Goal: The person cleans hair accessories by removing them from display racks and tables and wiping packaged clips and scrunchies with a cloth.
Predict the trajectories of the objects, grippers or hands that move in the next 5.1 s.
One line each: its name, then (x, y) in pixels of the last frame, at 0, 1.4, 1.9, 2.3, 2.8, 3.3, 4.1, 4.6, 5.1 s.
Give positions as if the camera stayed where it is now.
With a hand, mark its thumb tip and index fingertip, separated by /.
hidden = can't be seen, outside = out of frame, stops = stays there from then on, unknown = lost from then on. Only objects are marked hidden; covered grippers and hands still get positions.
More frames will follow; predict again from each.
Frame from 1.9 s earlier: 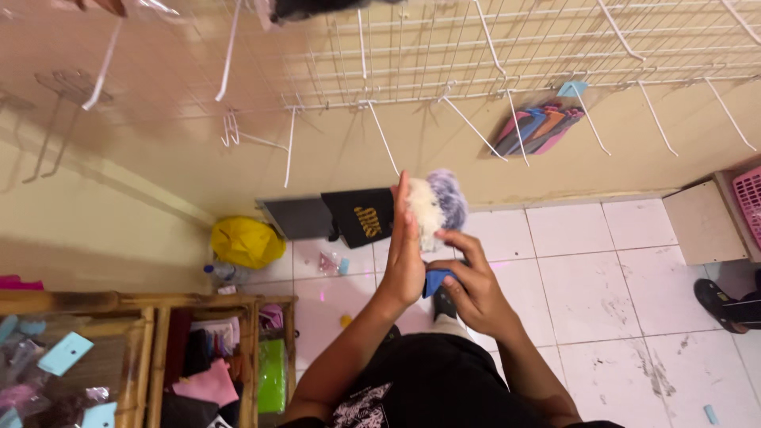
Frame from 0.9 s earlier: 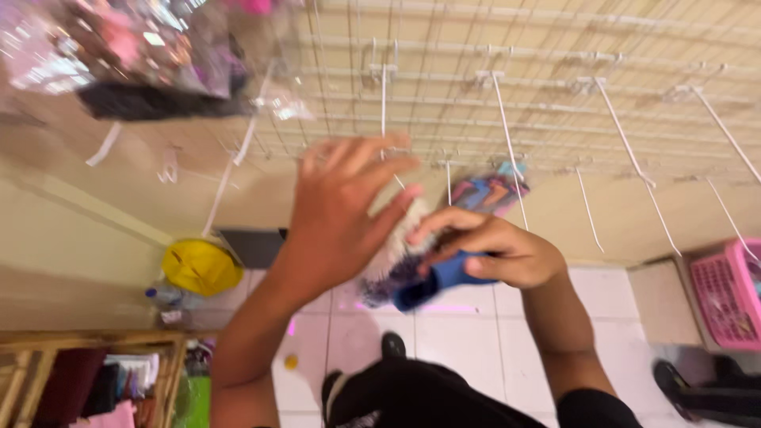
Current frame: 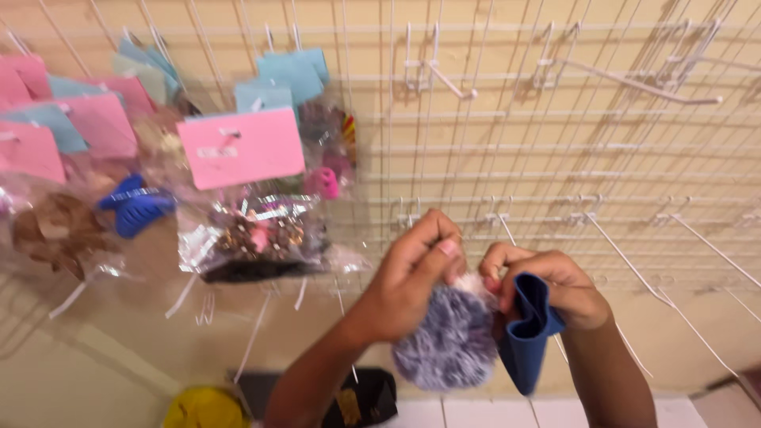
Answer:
blue cloth: (527, 331) (475, 113) (447, 145) (481, 219) (467, 312) outside outside outside outside
fluffy purple and cream scrunchies: (446, 334) (432, 136) (416, 168) (427, 139) (427, 139) (427, 139) hidden hidden hidden
left hand: (452, 246)/(454, 262) (389, 42)/(386, 45) (401, 65)/(388, 70) (463, 193)/(463, 186) (482, 324)/(488, 299) outside/(411, 401) outside outside outside
right hand: (537, 289)/(505, 310) (493, 60)/(452, 63) (463, 102)/(438, 97) (501, 195)/(488, 176) (486, 333)/(493, 299) outside outside outside outside

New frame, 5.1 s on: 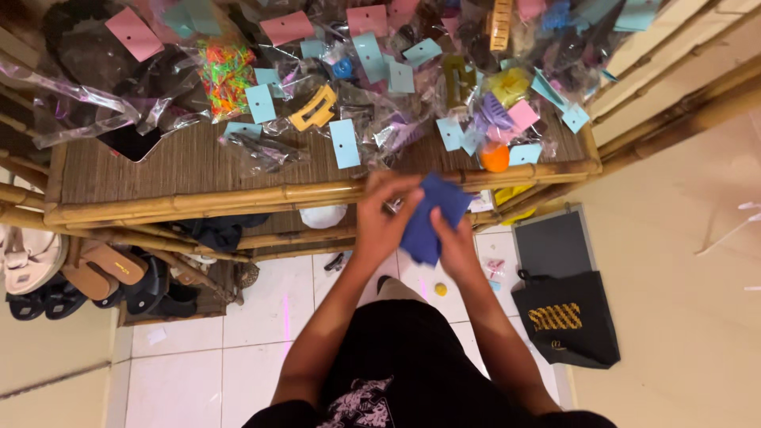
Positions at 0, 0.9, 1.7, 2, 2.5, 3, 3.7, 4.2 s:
blue cloth: (433, 218) (459, 293) (533, 402) outside outside outside outside outside
purple claw clip in clear bag with blue tag: (400, 133) (412, 259) (506, 341) outside outside outside outside outside
left hand: (420, 193)/(412, 179) (392, 244)/(410, 223) (508, 307)/(532, 316) (599, 410)/outside outside outside outside outside
right hand: (436, 211)/(430, 200) (470, 287)/(465, 267) (552, 406)/(537, 376) outside outside outside outside outside

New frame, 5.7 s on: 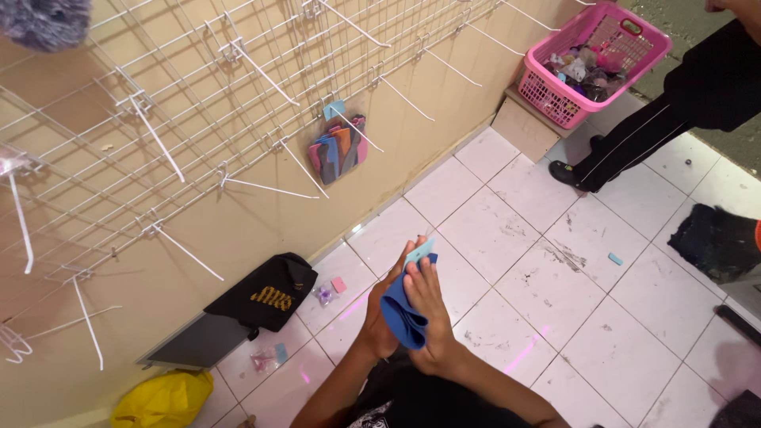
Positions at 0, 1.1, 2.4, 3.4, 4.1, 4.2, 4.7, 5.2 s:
blue cloth: (404, 309) (410, 314) (359, 286) (396, 283) (390, 288) (389, 297) (401, 255) (454, 253)
purple claw clip in clear bag with blue tag: (417, 254) hidden (378, 323) (333, 298) (375, 239) (367, 240) (371, 275) (368, 271)
left hand: (406, 293)/(408, 246) (396, 304)/(424, 283) (336, 318)/(368, 256) (280, 312)/(281, 272) (341, 266)/(350, 218) (328, 266)/(342, 220) (337, 295)/(329, 247) (326, 288)/(332, 237)
right hand: (420, 307)/(421, 266) (401, 314)/(412, 281) (380, 288)/(347, 272) (411, 288)/(389, 291) (387, 301)/(373, 274) (384, 315)/(370, 291) (417, 250)/(400, 223) (461, 263)/(429, 246)

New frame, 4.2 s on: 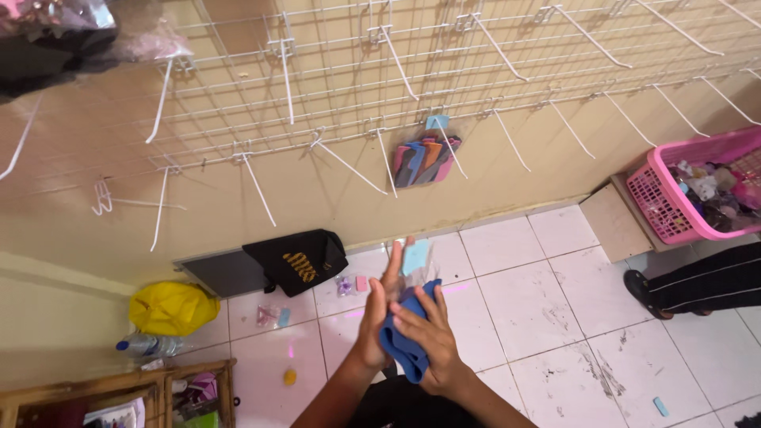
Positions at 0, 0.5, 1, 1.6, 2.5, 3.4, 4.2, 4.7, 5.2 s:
blue cloth: (408, 333) (440, 300) (494, 325) (428, 315) (404, 329) (451, 324) (417, 326) (443, 305) (517, 333)
purple claw clip in clear bag with blue tag: (416, 271) (405, 306) (404, 301) (369, 295) (413, 274) (364, 325) (402, 367) (402, 316) (404, 323)
left hand: (370, 279)/(400, 241) (366, 309)/(376, 259) (359, 299)/(384, 252) (306, 282)/(334, 243) (362, 278)/(394, 245) (320, 305)/(359, 269) (376, 307)/(411, 279) (360, 278)/(397, 244) (368, 280)/(409, 255)
right hand: (395, 347)/(394, 318) (458, 304)/(452, 269) (497, 339)/(471, 305) (422, 324)/(422, 303) (402, 342)/(392, 318) (454, 325)/(441, 315) (409, 334)/(410, 304) (468, 328)/(461, 287) (522, 337)/(529, 310)

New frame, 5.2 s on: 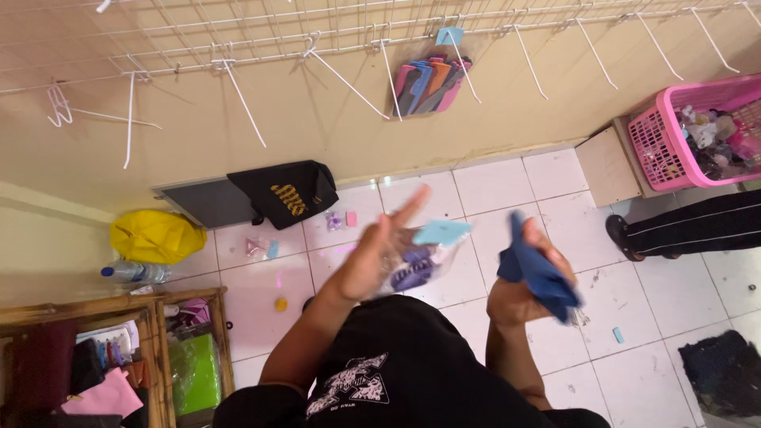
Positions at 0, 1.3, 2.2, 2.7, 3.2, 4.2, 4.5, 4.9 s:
blue cloth: (535, 271) (495, 253) (502, 259) (494, 304) (482, 308) (413, 299) (433, 283) (405, 294)
purple claw clip in clear bag with blue tag: (420, 257) (430, 243) (448, 245) (458, 241) (466, 256) (418, 219) (399, 239) (356, 253)
left hand: (385, 210)/(427, 187) (394, 216)/(434, 204) (421, 221)/(454, 200) (413, 222)/(443, 187) (430, 236)/(452, 217) (359, 199)/(390, 174) (339, 217)/(376, 191) (291, 233)/(339, 218)
right hand: (541, 274)/(549, 249) (516, 233)/(489, 223) (502, 286)/(526, 255) (500, 310)/(489, 309) (507, 309)/(490, 267) (425, 306)/(415, 271) (459, 286)/(432, 257) (430, 285)/(412, 257)

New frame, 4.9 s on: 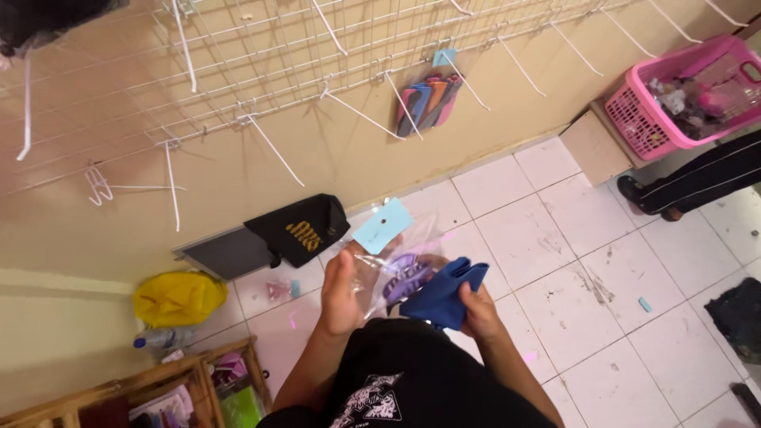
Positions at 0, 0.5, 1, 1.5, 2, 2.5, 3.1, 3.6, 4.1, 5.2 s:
blue cloth: (445, 294) (449, 293) (438, 293) (451, 271) (436, 303) (450, 311) (428, 317) (436, 306) (476, 295) (492, 294)
purple claw clip in clear bag with blue tag: (397, 260) (403, 261) (418, 291) (432, 321) hidden hidden hidden hidden (443, 341) (451, 334)
left hand: (343, 248)/(381, 228) (374, 249)/(397, 226) (429, 285)/(453, 254) (423, 292)/(458, 281) (407, 319)/(451, 269) (432, 304)/(459, 289) (413, 342)/(443, 291) (417, 306)/(446, 289) (439, 322)/(468, 306) (436, 309)/(468, 307)
right hand: (468, 280)/(444, 258) (460, 284)/(433, 285) (445, 301)/(439, 275) (457, 297)/(447, 254) (453, 319)/(446, 277) (449, 321)/(455, 289) (443, 326)/(442, 294) (441, 329)/(442, 289) (469, 314)/(480, 277) (486, 303)/(490, 274)

